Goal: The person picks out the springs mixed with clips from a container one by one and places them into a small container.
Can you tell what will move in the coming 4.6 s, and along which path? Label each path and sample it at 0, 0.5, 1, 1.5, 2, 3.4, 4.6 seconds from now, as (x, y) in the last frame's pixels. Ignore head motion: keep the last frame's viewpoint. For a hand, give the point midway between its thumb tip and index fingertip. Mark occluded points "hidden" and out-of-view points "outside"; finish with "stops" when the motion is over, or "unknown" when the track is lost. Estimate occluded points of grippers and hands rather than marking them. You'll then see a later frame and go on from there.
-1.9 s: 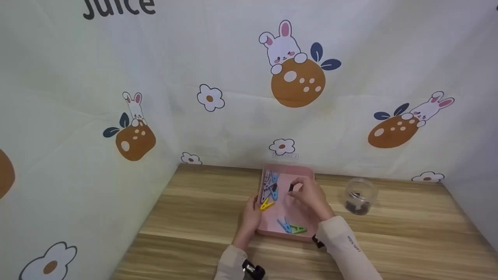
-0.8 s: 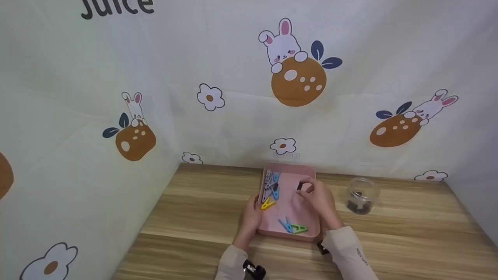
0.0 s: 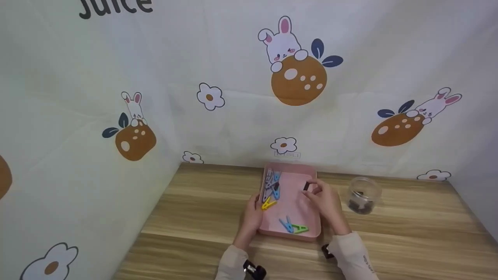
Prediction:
small black spring: (307, 186) (310, 185) (313, 185) (316, 183) (318, 183) (324, 180) (333, 178)
right hand: (303, 189) (307, 188) (311, 187) (313, 186) (314, 186) (320, 182) (330, 180)

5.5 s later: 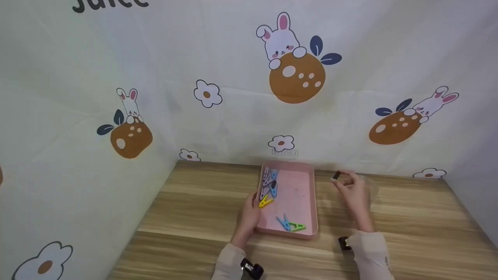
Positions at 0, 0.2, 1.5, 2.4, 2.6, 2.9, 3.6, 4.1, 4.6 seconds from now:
small black spring: (336, 175) (338, 175) (347, 175) (355, 175) (356, 175) (358, 175) (364, 178) stops
right hand: (333, 178) (334, 177) (343, 177) (351, 177) (352, 177) (354, 178) (359, 180) (360, 182) (362, 184)

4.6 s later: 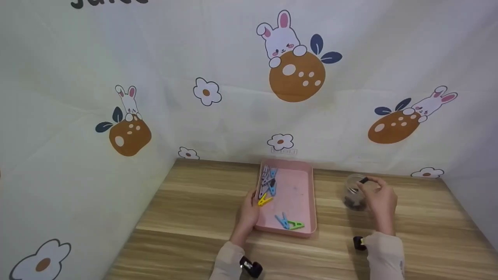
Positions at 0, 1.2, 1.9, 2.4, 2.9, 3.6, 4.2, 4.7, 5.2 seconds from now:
right hand: (360, 183) (362, 184) (363, 181) (362, 180) (360, 180) (353, 176) (345, 174) (336, 173) (330, 173)

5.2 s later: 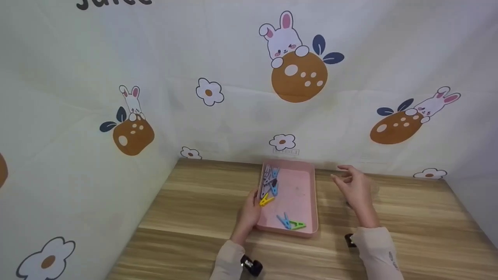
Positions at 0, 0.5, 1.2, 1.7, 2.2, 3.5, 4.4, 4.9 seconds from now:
right hand: (332, 173) (324, 174) (314, 175) (305, 175) (299, 176) (291, 179) (285, 180) (281, 180)

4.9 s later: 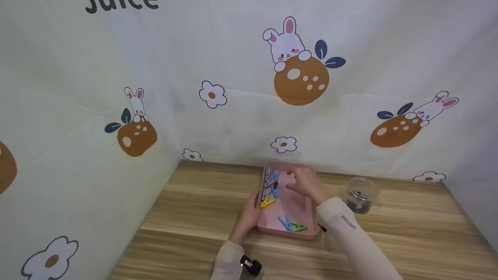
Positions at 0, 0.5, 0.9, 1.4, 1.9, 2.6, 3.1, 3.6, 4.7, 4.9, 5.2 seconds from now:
right hand: (283, 182) (280, 181) (278, 183) stops

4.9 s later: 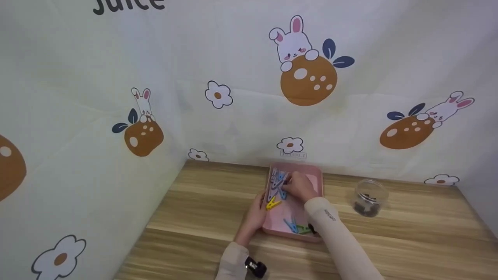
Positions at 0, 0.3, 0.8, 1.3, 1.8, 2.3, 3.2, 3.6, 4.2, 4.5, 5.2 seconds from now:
small black spring: (286, 182) (287, 181) (286, 180) (287, 181) (287, 182) (288, 180) (290, 177) (291, 177) (292, 177) (293, 176) (296, 176)
right hand: (281, 187) (282, 187) (282, 184) (282, 186) (282, 187) (283, 185) (285, 179) (286, 181) (287, 182) (288, 180) (291, 180)

